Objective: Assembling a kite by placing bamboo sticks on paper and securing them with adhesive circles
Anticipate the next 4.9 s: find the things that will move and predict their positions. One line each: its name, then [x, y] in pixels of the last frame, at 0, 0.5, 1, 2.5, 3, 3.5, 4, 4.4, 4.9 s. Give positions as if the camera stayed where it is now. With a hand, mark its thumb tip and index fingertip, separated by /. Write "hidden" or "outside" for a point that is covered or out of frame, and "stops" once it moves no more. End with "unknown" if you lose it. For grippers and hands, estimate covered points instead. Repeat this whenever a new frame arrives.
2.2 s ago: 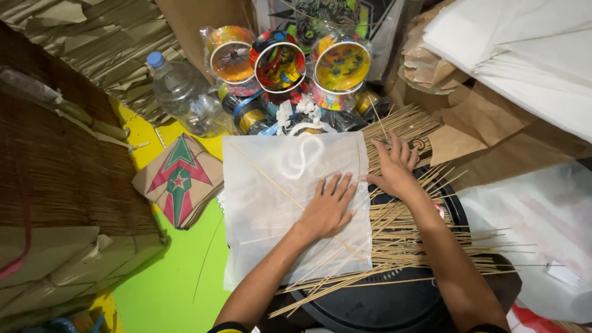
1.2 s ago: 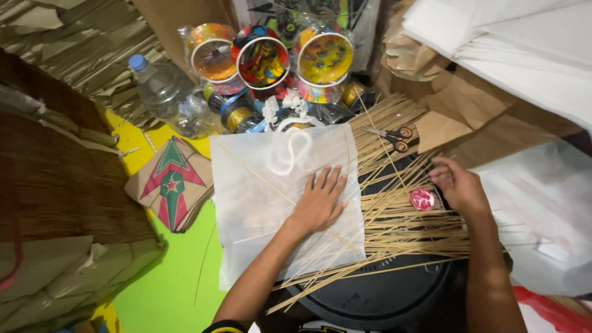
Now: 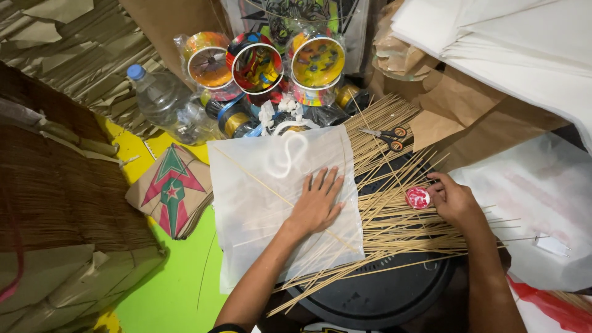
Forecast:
right hand: [434, 196]/[430, 177] [435, 186]/[436, 169] [347, 162]/[356, 125] [426, 202]/[429, 185] [424, 183]/[428, 166] [348, 160]/[355, 126] [349, 161]/[352, 120] [374, 144]/[376, 121] [430, 202]/[435, 187]

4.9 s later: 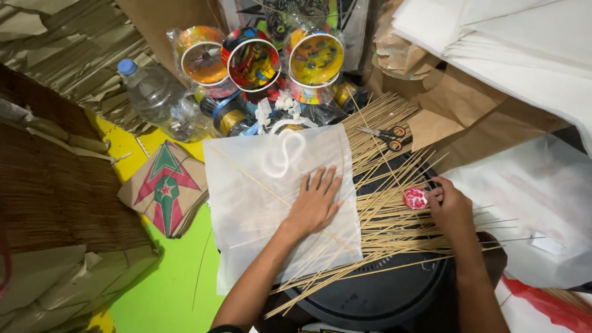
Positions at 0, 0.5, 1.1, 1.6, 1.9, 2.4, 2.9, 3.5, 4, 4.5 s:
right hand: [428, 198]/[433, 183] [428, 198]/[431, 180] [352, 156]/[364, 131] [348, 138]/[360, 109] [348, 136]/[360, 110] [437, 170]/[434, 152] [424, 196]/[427, 178] [369, 154]/[378, 130] [341, 143]/[352, 105] [347, 135]/[356, 102]

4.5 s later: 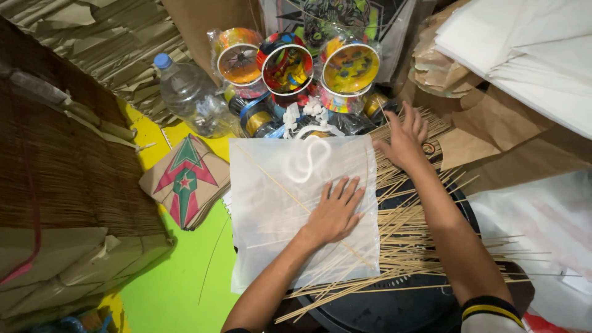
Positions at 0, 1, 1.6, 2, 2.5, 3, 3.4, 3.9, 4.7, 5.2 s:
right hand: [373, 145]/[386, 112] [447, 221]/[451, 207] [422, 188]/[431, 172] [369, 142]/[385, 115] [367, 141]/[384, 112] [376, 130]/[393, 108] [436, 169]/[444, 156] [448, 224]/[456, 209] [369, 157]/[380, 128] [368, 142]/[380, 111]

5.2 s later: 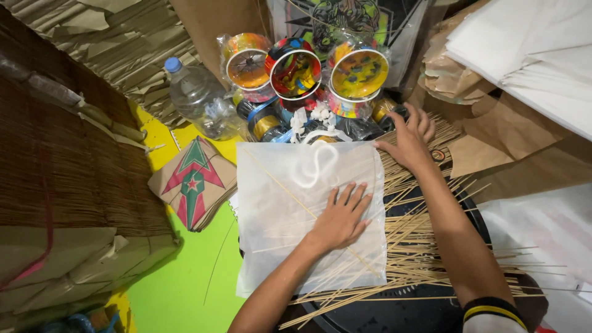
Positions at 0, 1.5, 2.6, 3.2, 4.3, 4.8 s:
white translucent kite sheet with bamboo frame: [312, 217] [319, 221] [322, 223] [322, 224] stops
left hand: [367, 221]/[371, 194] [388, 237]/[403, 233] [385, 226]/[397, 228] [384, 214]/[389, 214] [387, 197]/[397, 204] [388, 187]/[382, 188]
right hand: [375, 145]/[388, 114] [384, 267]/[404, 236] [395, 265]/[406, 242] [394, 267]/[403, 245] [395, 267]/[396, 248] [395, 267]/[395, 247]

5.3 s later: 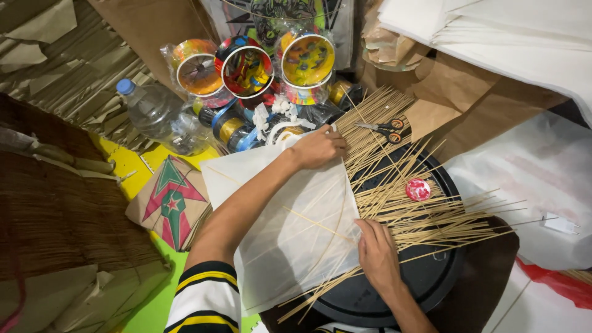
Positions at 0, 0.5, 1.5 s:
left hand: [338, 155]/[342, 154] [330, 152]/[339, 139] [325, 140]/[325, 136]

